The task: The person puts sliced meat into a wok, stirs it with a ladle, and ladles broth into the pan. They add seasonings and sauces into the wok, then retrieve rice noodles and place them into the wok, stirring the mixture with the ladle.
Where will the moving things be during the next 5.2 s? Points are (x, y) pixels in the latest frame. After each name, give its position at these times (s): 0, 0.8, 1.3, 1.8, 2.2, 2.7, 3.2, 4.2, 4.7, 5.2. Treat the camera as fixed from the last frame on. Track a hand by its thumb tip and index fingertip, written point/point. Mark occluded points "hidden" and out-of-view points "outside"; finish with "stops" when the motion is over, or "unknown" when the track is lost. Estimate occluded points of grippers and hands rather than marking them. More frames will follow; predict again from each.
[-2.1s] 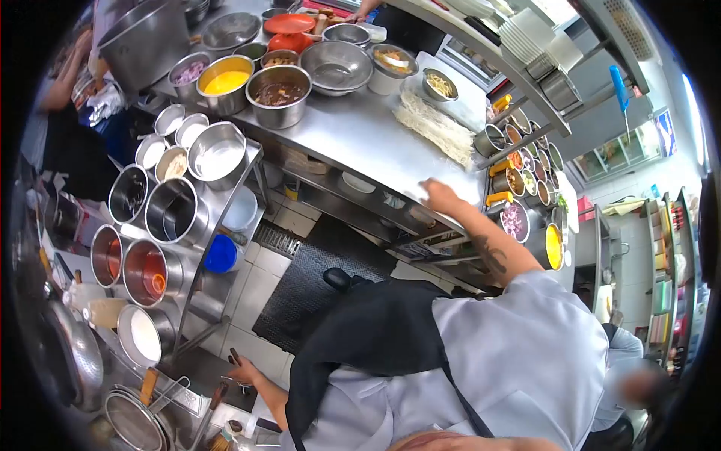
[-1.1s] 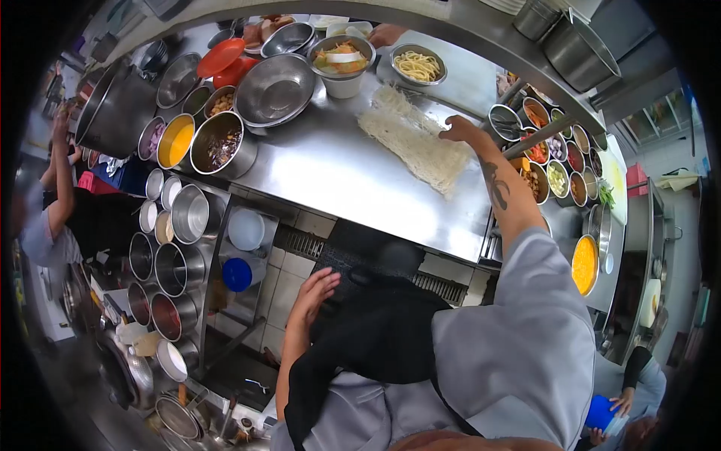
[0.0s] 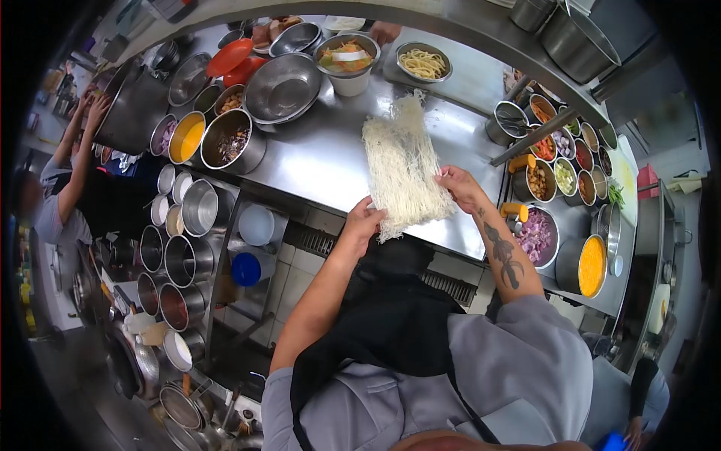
sheet of dried rice noodles: (406, 169) (256, 309) (216, 443) outside outside stops
white square plate: hidden hidden hidden hidden hidden hidden hidden (348, 254) (472, 193) (483, 191)
left hand: (386, 210)/(382, 199) (281, 373)/(266, 358) outside outside outside outside/(235, 449) (300, 386)/(296, 383) (312, 356)/(310, 356) (328, 355)/(326, 356) (341, 357)/(339, 359)
right hand: (434, 179)/(434, 176) (286, 314)/(285, 306) (206, 439)/(205, 437) outside outside (310, 324)/(310, 316) (369, 227)/(369, 233) (376, 274)/(372, 275) (471, 224)/(467, 222) (457, 233)/(457, 227)

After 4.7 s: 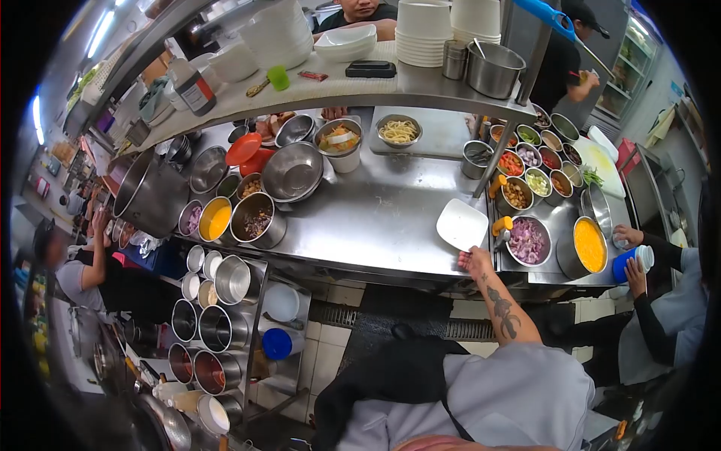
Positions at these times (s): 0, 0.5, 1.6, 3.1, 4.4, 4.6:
left hand: (370, 400)/(368, 402) (383, 400)/(382, 403) (379, 434)/(382, 435) outside outside outside
right hand: (469, 249)/(466, 249) (458, 257)/(457, 253) (335, 326)/(326, 319) (275, 450)/outside outside outside

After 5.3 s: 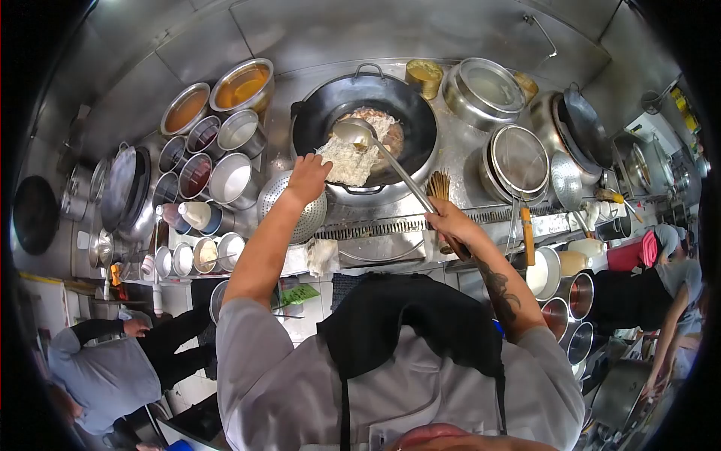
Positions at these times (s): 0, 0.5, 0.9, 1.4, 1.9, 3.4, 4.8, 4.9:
sheet of dried rice noodles: (350, 156) (351, 159) (350, 160) (350, 162) (352, 163) (367, 121) (357, 147) (356, 151)
long steel ladle: (398, 170) (398, 172) (397, 171) (401, 172) (402, 172) (424, 140) (422, 148) (421, 152)
left hand: (321, 181)/(328, 166) (324, 184)/(330, 165) (321, 183)/(328, 163) (319, 179)/(329, 161) (323, 170)/(336, 158) (339, 107)/(348, 101) (330, 141)/(338, 138) (330, 144)/(336, 142)
right hand: (426, 216)/(424, 216) (425, 217)/(426, 216) (426, 217)/(423, 213) (430, 216)/(427, 215) (430, 217)/(424, 212) (447, 192)/(440, 184) (447, 206)/(440, 195) (446, 209)/(440, 202)

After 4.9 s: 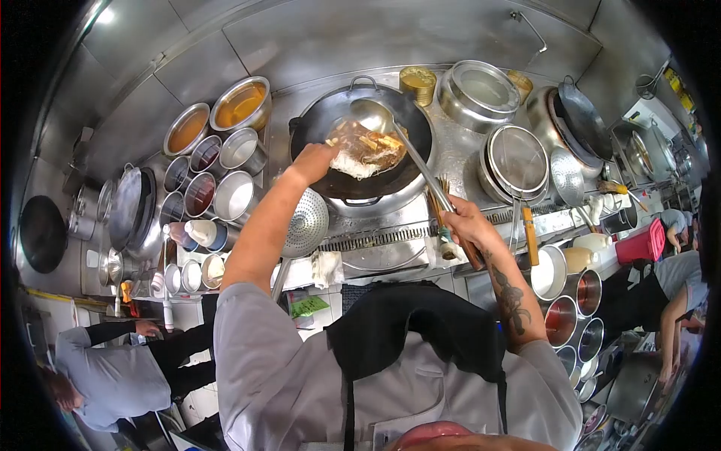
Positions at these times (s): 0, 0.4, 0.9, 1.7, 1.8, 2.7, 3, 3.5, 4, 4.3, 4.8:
long steel ladle: (416, 160) (417, 180) (392, 176) (422, 170) (422, 167) (391, 160) (407, 143) (400, 147) (390, 151) (392, 155) (407, 169)
left hand: (327, 159)/(332, 156) (326, 171)/(330, 170) (324, 176)/(328, 176) (332, 179)/(336, 178) (333, 179)/(337, 177) (330, 180)/(335, 179) (330, 183)/(334, 178) (383, 202)/(377, 202) (384, 200)/(376, 203) (384, 200)/(376, 201) (394, 280)/(391, 280)
right hand: (442, 216)/(437, 209) (439, 225)/(435, 221) (414, 213)/(411, 208) (445, 210)/(441, 203) (446, 210)/(441, 204) (421, 198)/(417, 192) (428, 183)/(425, 176) (420, 180)/(419, 172) (417, 191)/(413, 185) (420, 193)/(419, 188) (441, 203)/(437, 200)

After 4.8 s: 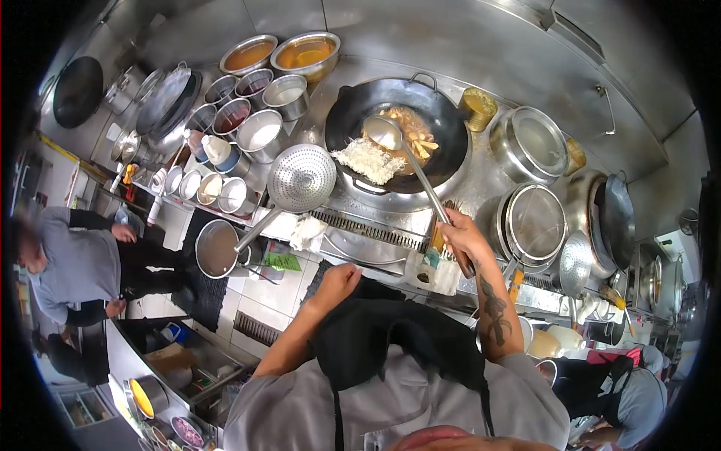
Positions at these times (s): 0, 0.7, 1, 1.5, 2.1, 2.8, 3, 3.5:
long steel ladle: (421, 177) (420, 191) (409, 189) (412, 188) (425, 191) (444, 183) (444, 179) (423, 183)
left hand: (359, 273)/(357, 272) (379, 290)/(375, 289) (352, 289)/(349, 286) (337, 288)/(336, 287) (392, 313)/(393, 297) (432, 317)/(434, 296) (434, 314)/(437, 294) (351, 295)/(347, 292)
right hand: (437, 224)/(436, 220) (437, 245)/(435, 232) (430, 241)/(427, 223) (436, 236)/(433, 230) (436, 231)/(436, 219) (456, 241)/(458, 226) (457, 239)/(459, 227) (438, 241)/(437, 225)

